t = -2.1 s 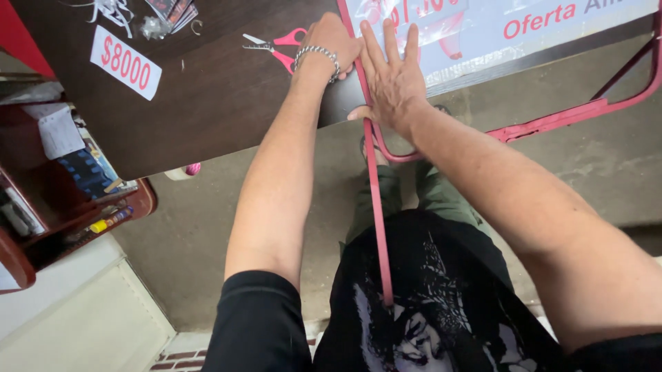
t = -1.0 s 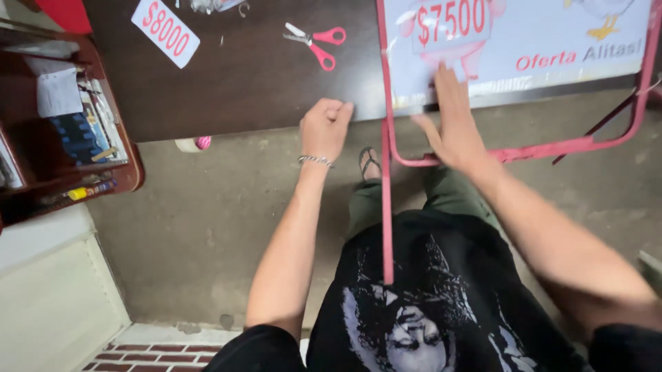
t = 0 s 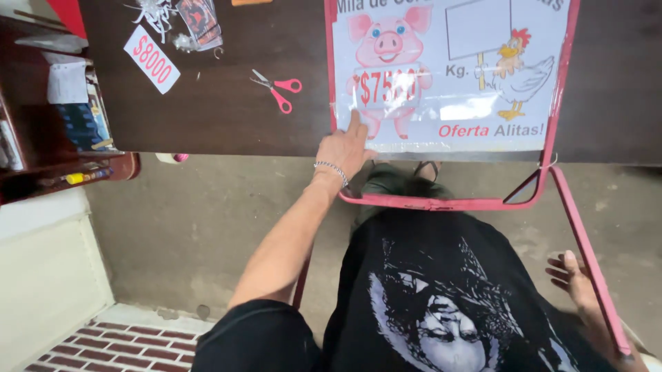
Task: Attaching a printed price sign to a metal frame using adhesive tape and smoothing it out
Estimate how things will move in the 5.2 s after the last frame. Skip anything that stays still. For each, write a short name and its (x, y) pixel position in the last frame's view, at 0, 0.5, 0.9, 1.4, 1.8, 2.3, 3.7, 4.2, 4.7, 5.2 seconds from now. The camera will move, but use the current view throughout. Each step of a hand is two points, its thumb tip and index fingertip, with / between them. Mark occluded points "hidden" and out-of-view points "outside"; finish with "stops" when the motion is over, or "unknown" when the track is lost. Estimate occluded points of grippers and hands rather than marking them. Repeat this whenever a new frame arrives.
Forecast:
pink metal stand with price signs: (447, 64) (440, 60) (435, 54) (434, 52) (437, 51) (441, 54) (443, 57) (440, 50) (435, 49) (421, 36)
left hand: (374, 153)/(358, 129) (376, 152)/(353, 133) (379, 140)/(353, 123) (388, 140)/(362, 113) (384, 128)/(351, 107) (373, 127)/(346, 113) (331, 108)/(332, 115) (327, 99)/(325, 108) (311, 100)/(321, 98) (327, 89)/(324, 96)
right hand: (567, 250)/(553, 254) (654, 162)/(626, 172) (608, 113)/(629, 94) unknown

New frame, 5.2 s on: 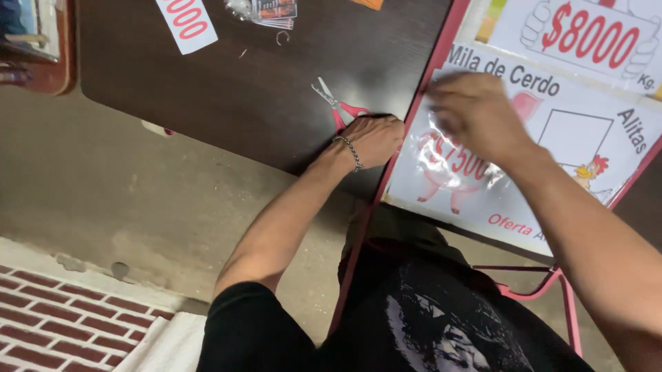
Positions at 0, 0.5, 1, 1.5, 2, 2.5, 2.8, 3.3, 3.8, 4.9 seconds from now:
pink metal stand with price signs: (528, 139) (515, 131) (520, 138) (527, 142) (529, 143) (529, 145) stops
left hand: (395, 139)/(389, 143) (383, 131)/(387, 137) (381, 147)/(377, 152) (385, 151)/(385, 155) (401, 147)/(404, 143) (402, 123)/(403, 131) (410, 170)/(381, 164) (395, 162)/(386, 167) (391, 151)/(382, 155) (382, 168)/(380, 170)
right hand: (437, 114)/(431, 102) (408, 116)/(403, 106) (595, 231)/(615, 229) (568, 344)/(557, 332) (567, 338)/(555, 336) (567, 331)/(556, 336) (561, 329)/(550, 334) (561, 325)/(550, 333) stops

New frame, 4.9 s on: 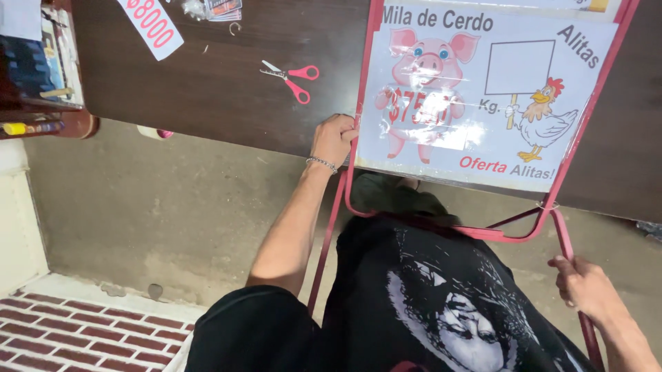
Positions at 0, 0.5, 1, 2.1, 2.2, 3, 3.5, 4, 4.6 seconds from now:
left hand: (351, 133)/(348, 135) (349, 126)/(349, 133) (351, 115)/(349, 128) (351, 132)/(348, 130) (351, 133)/(347, 133) (347, 136)/(347, 122) (359, 131)/(359, 119) (363, 132)/(358, 118) (372, 146)/(363, 110)

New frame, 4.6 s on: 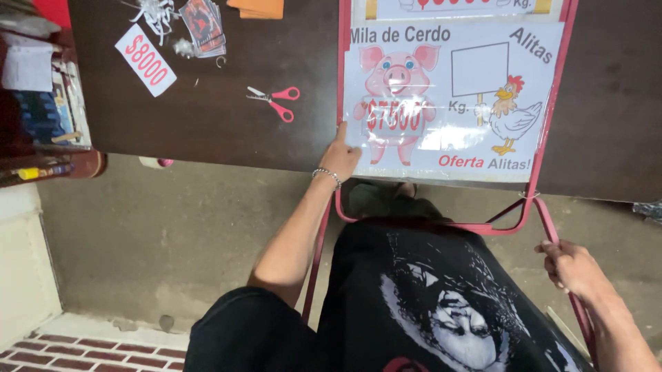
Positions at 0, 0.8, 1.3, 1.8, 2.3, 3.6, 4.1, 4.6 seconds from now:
left hand: (355, 154)/(344, 123) (347, 149)/(337, 159) (336, 142)/(337, 144) (337, 130)/(335, 139) (328, 125)/(332, 125) (336, 144)/(333, 144) (336, 147)/(334, 142) (339, 129)/(331, 144)

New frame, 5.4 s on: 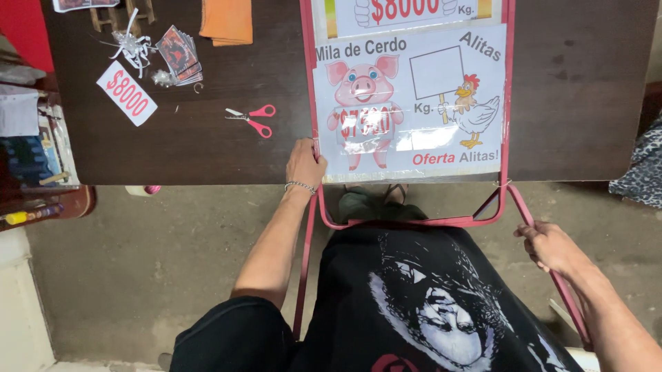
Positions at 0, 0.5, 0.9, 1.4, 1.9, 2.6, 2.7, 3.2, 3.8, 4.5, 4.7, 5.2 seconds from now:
left hand: (316, 157)/(314, 154) (317, 138)/(311, 142) (316, 135)/(311, 145) (304, 139)/(312, 143) (314, 128)/(310, 140) (401, 162)/(391, 124) (419, 164)/(404, 128) (417, 165)/(401, 135) (316, 279)/(301, 256) (312, 278)/(305, 249) stops
right hand: (523, 226)/(515, 239) (525, 227)/(516, 238) (524, 226)/(516, 238) (523, 225)/(516, 237) (525, 226)/(518, 238) (471, 185)/(490, 146) (432, 170)/(441, 133) (457, 114)/(484, 88) (551, 199)/(543, 202) (469, 113)/(483, 86) (471, 112)/(487, 84) (486, 105)/(503, 86)

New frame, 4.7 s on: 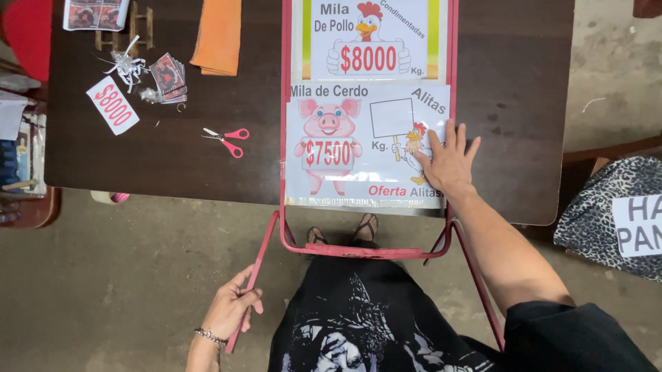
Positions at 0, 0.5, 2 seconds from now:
left hand: (258, 293)/(257, 265) (258, 292)/(258, 265) (237, 272)/(248, 257)
right hand: (417, 153)/(432, 131) (429, 148)/(445, 135) (483, 198)/(489, 187)

